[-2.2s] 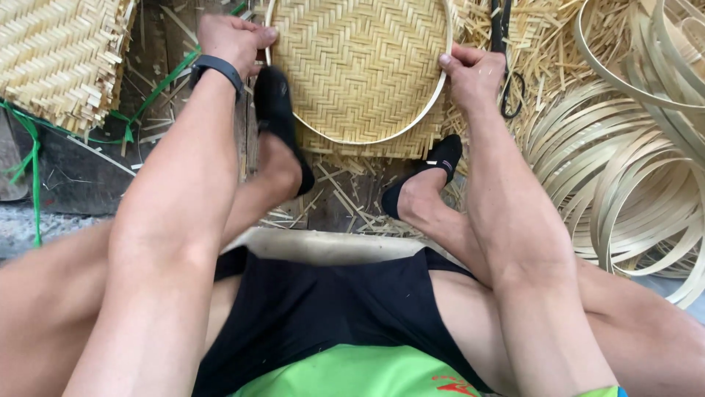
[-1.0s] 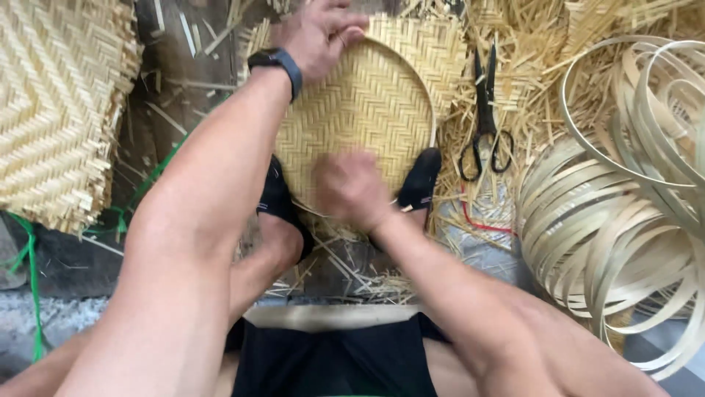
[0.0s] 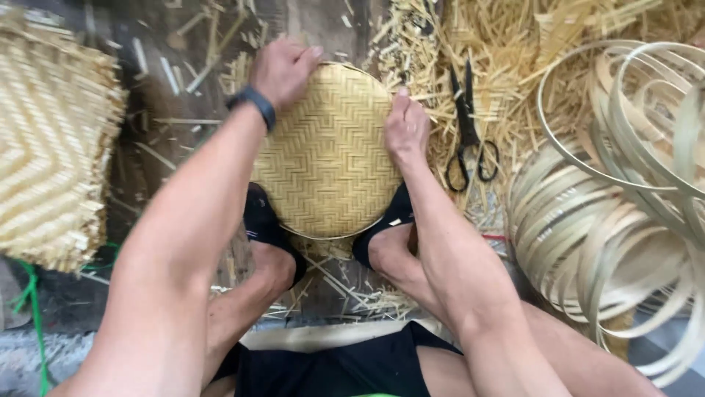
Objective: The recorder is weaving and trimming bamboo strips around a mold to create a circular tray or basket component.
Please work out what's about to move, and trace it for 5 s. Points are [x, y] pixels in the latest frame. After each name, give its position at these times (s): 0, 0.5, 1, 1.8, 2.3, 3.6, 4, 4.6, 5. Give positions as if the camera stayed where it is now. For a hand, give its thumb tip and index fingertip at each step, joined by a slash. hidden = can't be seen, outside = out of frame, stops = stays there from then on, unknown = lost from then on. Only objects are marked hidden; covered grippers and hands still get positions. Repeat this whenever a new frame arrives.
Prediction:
thin bamboo hoop: [328, 150] [330, 147] [337, 141] [345, 99] [342, 146] [332, 126] [339, 121] [343, 126] [344, 128]
woven bamboo tray piece: [328, 150] [328, 141] [337, 135] [346, 103] [338, 140] [332, 121] [339, 115] [343, 121] [345, 124]
round wooden mold: hidden hidden hidden hidden [342, 146] [331, 126] [339, 121] [343, 126] [344, 128]
black scissors: [468, 132] [468, 132] [468, 132] [468, 132] [468, 132] [440, 178] [421, 133] [414, 121] [411, 107]
left hand: [318, 56]/[309, 72] [265, 67]/[263, 97] [260, 68]/[258, 84] [156, 84]/[186, 59] [275, 79]/[250, 46] [382, 126]/[332, 86] [392, 126]/[345, 80] [382, 151]/[365, 90] [374, 170]/[380, 105]
right hand: [406, 84]/[393, 114] [363, 126]/[372, 115] [295, 216]/[288, 190] [499, 87]/[462, 91] [476, 93]/[460, 103] [430, 190]/[445, 203] [442, 159]/[448, 164] [430, 143]/[451, 135] [435, 134]/[451, 139]

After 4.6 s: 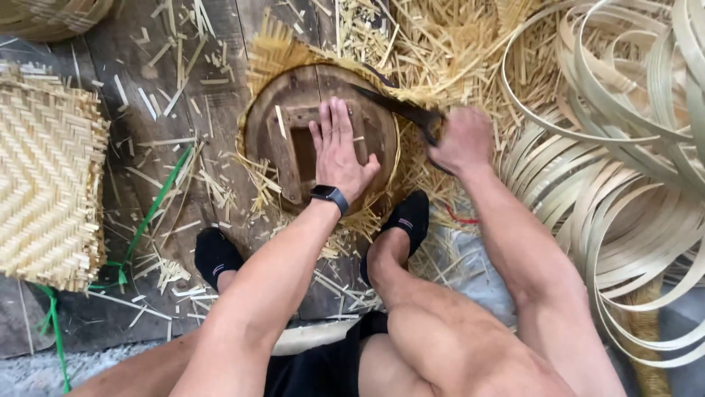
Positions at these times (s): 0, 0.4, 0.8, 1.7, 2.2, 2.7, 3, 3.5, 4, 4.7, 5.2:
black scissors: [410, 112] [405, 97] [417, 106] [432, 95] [418, 95] [429, 97] [412, 95] [401, 91] [401, 86] [397, 84] [401, 92]
left hand: [371, 154]/[336, 97] [365, 176]/[355, 109] [375, 152]/[325, 118] [373, 168]/[342, 117] [355, 190]/[349, 132] [334, 194]/[356, 142] [323, 188]/[352, 152] [369, 160]/[349, 96] [347, 183]/[362, 123] [376, 157]/[336, 123] [359, 181]/[343, 130]
right hand: [430, 134]/[452, 121] [436, 122]/[454, 125] [454, 126]/[466, 124] [446, 107]/[471, 119] [447, 95]/[457, 97] [444, 113]/[463, 114] [444, 107]/[457, 109] [451, 106]/[458, 107] [453, 97]/[458, 105] [433, 119]/[448, 110] [450, 125]/[453, 110]

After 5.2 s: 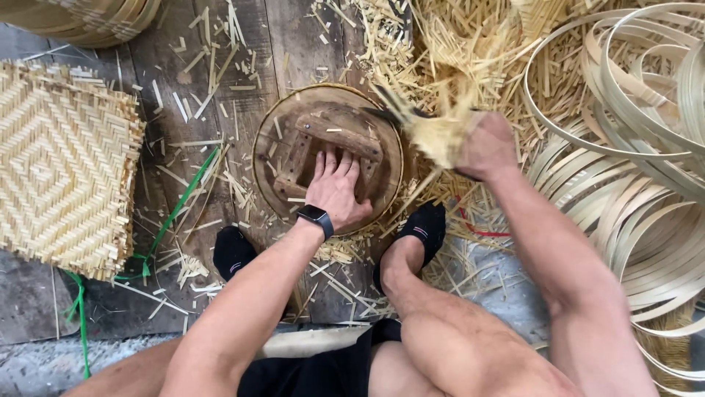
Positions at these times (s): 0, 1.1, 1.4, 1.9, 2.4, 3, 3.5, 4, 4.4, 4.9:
thin bamboo hoop: [327, 158] [336, 167] [337, 165] [339, 176] [330, 169] [331, 171] [329, 133] [331, 126] [324, 127] outside
woven bamboo tray piece: [327, 158] [336, 167] [337, 165] [339, 176] [330, 169] [331, 171] [329, 133] [331, 126] [324, 127] outside
round wooden mold: [327, 158] [336, 167] [337, 165] [340, 178] [334, 171] [332, 171] [331, 132] [333, 125] [324, 124] [372, 159]
black scissors: [410, 117] [390, 111] [381, 103] [475, 91] [462, 93] stops
left hand: [365, 201]/[351, 151] [325, 226]/[358, 188] [329, 225]/[362, 190] [360, 104]/[354, 107] [369, 103]/[354, 103] [281, 131]/[272, 128] [275, 171]/[272, 171] [314, 197]/[309, 199] [285, 192]/[310, 186] [299, 106]/[308, 104]
right hand: [458, 149]/[462, 134] [446, 132]/[455, 122] [443, 132]/[455, 131] [472, 144]/[509, 116] [399, 158]/[404, 155] [401, 178]/[404, 173] [402, 165]/[405, 167] [339, 164]/[351, 137] [298, 169]/[302, 128] [423, 230]/[405, 175]

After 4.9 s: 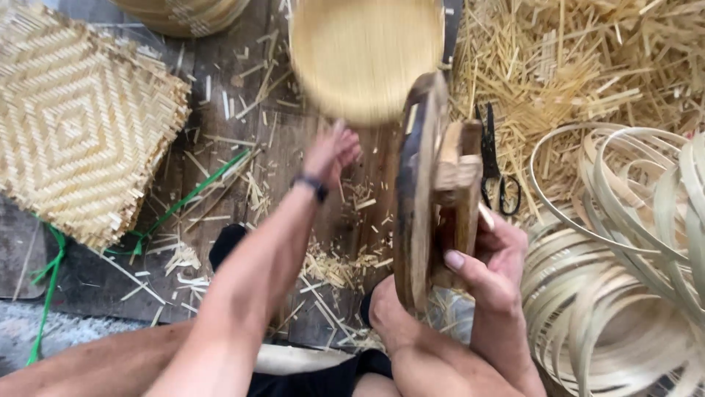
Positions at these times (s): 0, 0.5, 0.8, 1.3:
round wooden mold: [430, 193] [365, 165] [338, 164] [343, 155]
square woven bamboo mat: [70, 124] [70, 124] [70, 124] [66, 98]
left hand: [340, 143]/[343, 143] [289, 138]/[291, 144] [196, 150]/[156, 116] [138, 151]/[119, 135]
right hand: [452, 259]/[439, 215] [423, 194]/[417, 205] [390, 207]/[384, 215] [399, 206]/[389, 215]

